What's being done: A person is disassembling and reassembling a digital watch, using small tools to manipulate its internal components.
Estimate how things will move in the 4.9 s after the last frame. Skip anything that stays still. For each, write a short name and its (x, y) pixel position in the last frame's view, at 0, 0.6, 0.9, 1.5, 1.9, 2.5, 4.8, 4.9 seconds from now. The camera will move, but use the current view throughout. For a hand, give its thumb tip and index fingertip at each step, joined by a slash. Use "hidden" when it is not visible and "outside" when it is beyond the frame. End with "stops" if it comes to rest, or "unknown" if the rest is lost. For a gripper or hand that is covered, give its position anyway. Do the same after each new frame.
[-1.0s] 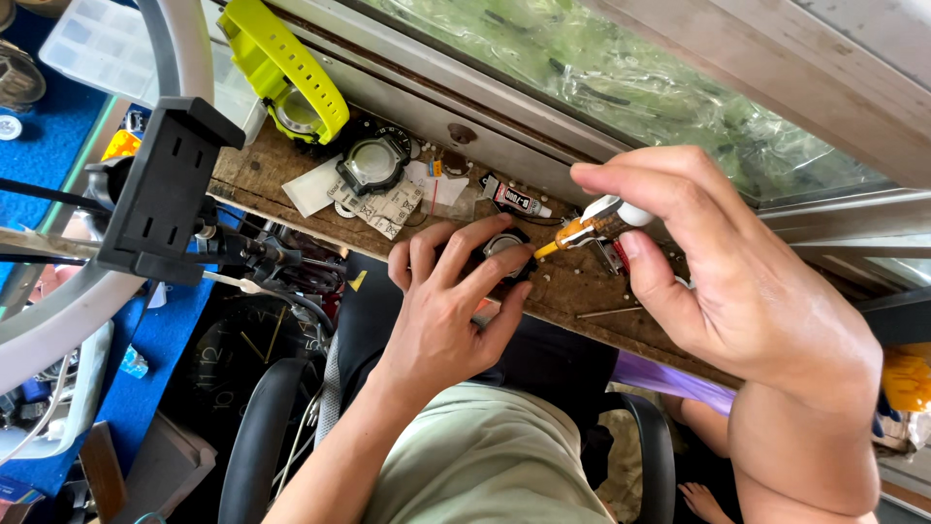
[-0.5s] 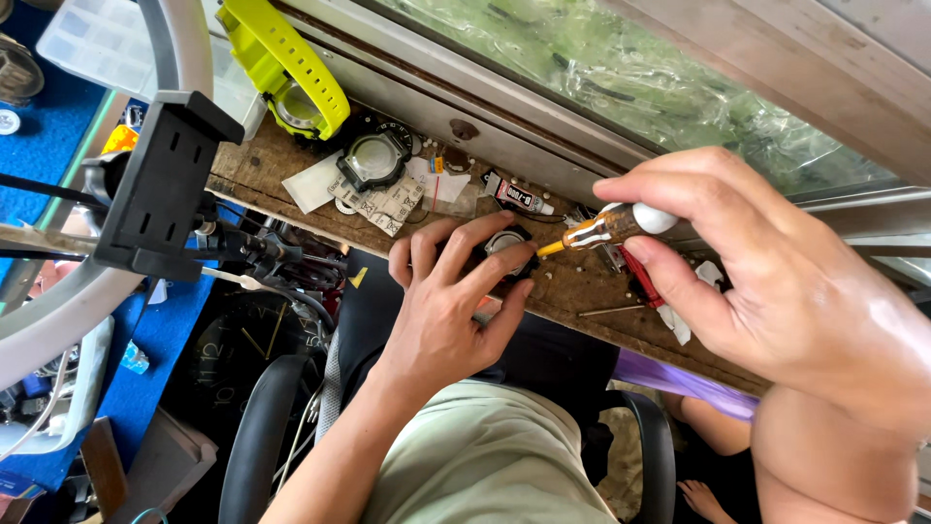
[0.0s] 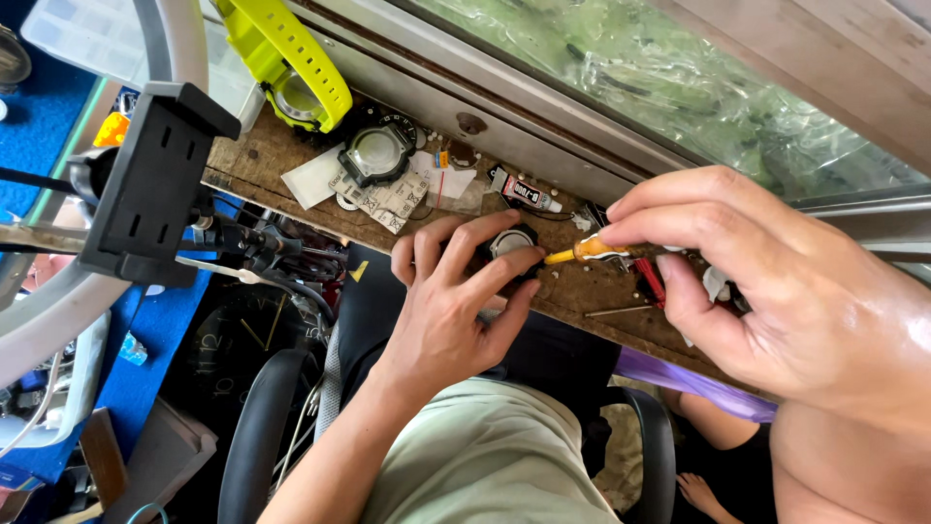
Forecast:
right hand: (667, 256)/(607, 233) (668, 244)/(617, 221) (668, 244)/(616, 220) (658, 244)/(613, 213) (639, 245)/(616, 198) (598, 268)/(615, 235) unknown

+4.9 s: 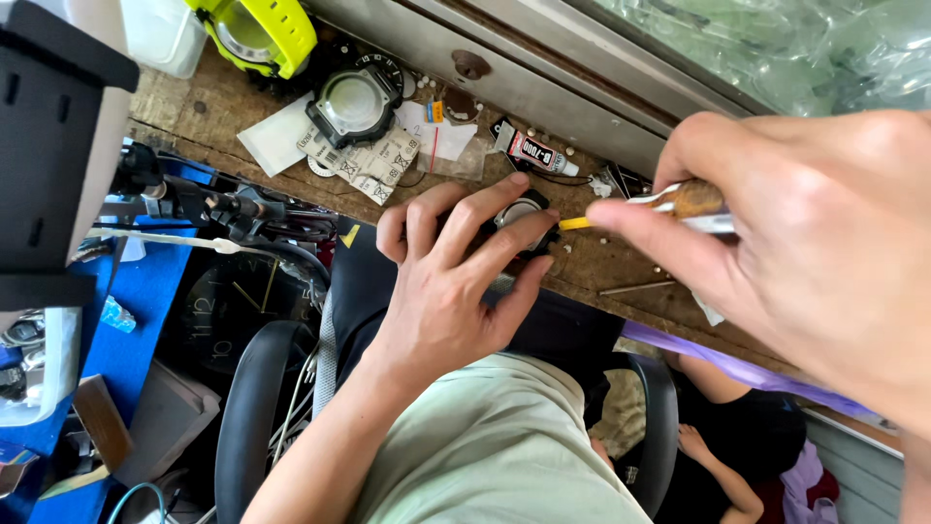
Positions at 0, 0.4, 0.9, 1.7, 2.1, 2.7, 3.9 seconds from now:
yellow-orange screwdriver with white cap: hidden (641, 220) (648, 236) (661, 242) (645, 241) (638, 250) (697, 248)
left hand: (544, 252)/(555, 217) (540, 254)/(539, 203) (542, 257)/(542, 206) (543, 253)/(556, 225) stops

